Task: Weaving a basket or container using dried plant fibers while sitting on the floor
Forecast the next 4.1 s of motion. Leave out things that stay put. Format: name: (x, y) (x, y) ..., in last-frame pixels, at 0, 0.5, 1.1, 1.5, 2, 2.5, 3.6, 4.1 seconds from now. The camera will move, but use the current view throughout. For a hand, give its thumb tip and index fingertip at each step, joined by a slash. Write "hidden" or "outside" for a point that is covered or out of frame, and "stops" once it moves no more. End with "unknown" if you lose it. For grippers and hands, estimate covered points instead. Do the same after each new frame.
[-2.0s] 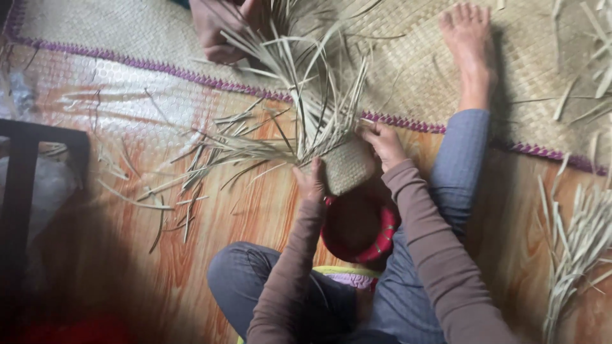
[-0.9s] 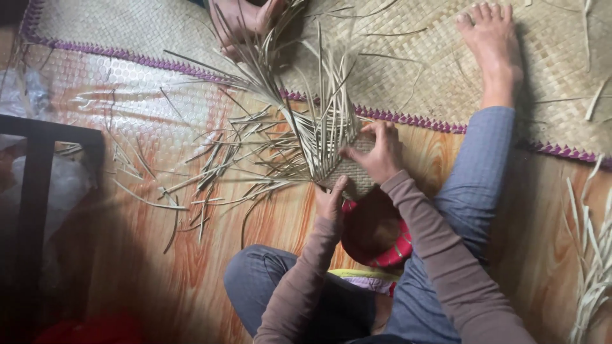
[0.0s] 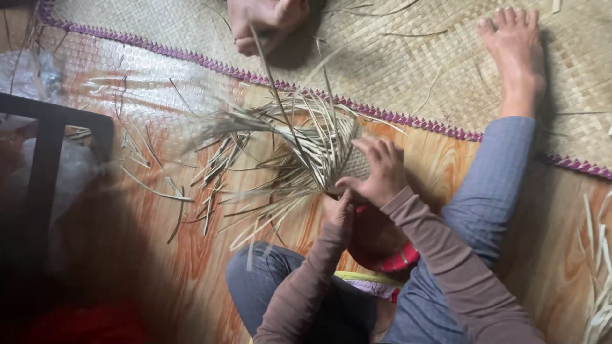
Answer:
partly woven straw basket: (350, 161) (358, 169) (358, 162) (344, 164) (346, 172) (346, 168) (335, 162) (339, 166)
left hand: (355, 182)/(338, 172) (359, 181)/(334, 176) (355, 190)/(334, 173) (353, 184)/(338, 177) (358, 190)/(333, 184) (323, 189)/(328, 180) (295, 174)/(330, 169) (289, 172)/(329, 157)
right hand: (335, 183)/(351, 142) (344, 141)/(360, 134) (365, 136)/(358, 127) (319, 201)/(330, 145) (331, 137)/(346, 138) (352, 130)/(348, 132) (367, 139)/(364, 131) (373, 153)/(377, 124)

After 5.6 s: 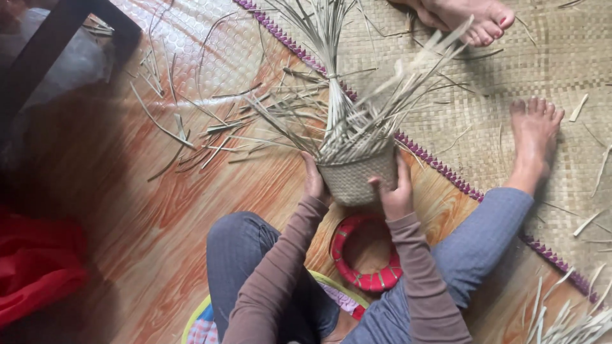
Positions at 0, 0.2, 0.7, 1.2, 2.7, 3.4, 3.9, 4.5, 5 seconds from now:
partly woven straw basket: (356, 172) (347, 175) (362, 182) (353, 178) (385, 179) (379, 183) (375, 181) (372, 179) (368, 181)
left hand: (307, 137)/(324, 139) (303, 135)/(319, 135) (318, 140)/(334, 137) (298, 152)/(323, 151) (322, 160)/(338, 149) (337, 161)/(343, 153) (320, 157)/(322, 151) (326, 153)/(304, 147) (328, 159)/(310, 148)
right hand: (369, 182)/(398, 149) (383, 192)/(390, 156) (405, 156)/(385, 145) (359, 193)/(390, 150) (448, 181)/(420, 150) (419, 180)/(403, 182) (404, 186)/(403, 185) (352, 209)/(386, 164) (364, 161)/(386, 166)

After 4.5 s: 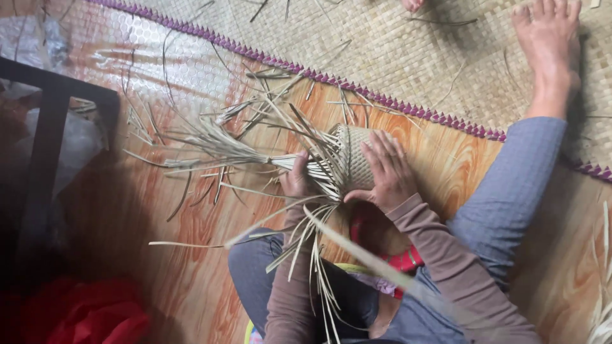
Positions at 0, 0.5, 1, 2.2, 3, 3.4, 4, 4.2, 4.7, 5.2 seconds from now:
partly woven straw basket: (358, 161) (358, 162) (359, 160) (370, 150) (373, 160) (374, 162) (378, 157) (379, 146) (375, 149) (370, 151)
left hand: (306, 149)/(287, 148) (313, 152)/(295, 146) (294, 151)/(298, 154) (315, 146)/(306, 149) (317, 154)/(311, 153) (319, 157)/(307, 155) (308, 150)/(304, 156) (308, 150)/(295, 140) (302, 160)/(289, 144) (309, 147)/(300, 142)
right hand: (340, 201)/(360, 144) (344, 145)/(369, 142) (384, 131)/(385, 142) (354, 199)/(382, 135) (356, 127)/(375, 127) (412, 119)/(415, 132) (423, 145)/(412, 169) (439, 140)/(420, 156) (361, 191)/(393, 131) (351, 142)/(377, 131)

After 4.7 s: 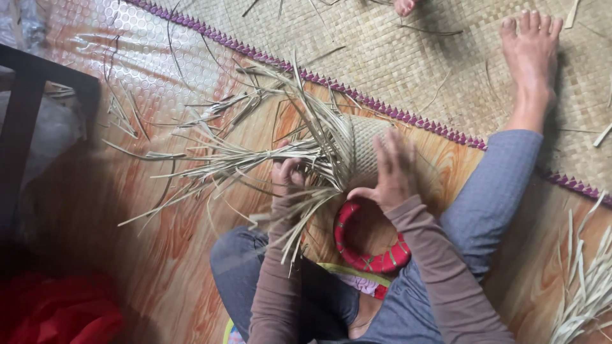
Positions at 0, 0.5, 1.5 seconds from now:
left hand: (290, 160)/(278, 144) (298, 148)/(289, 142) (292, 155)/(287, 143)
right hand: (347, 194)/(381, 136) (340, 145)/(366, 136) (364, 180)/(384, 151)

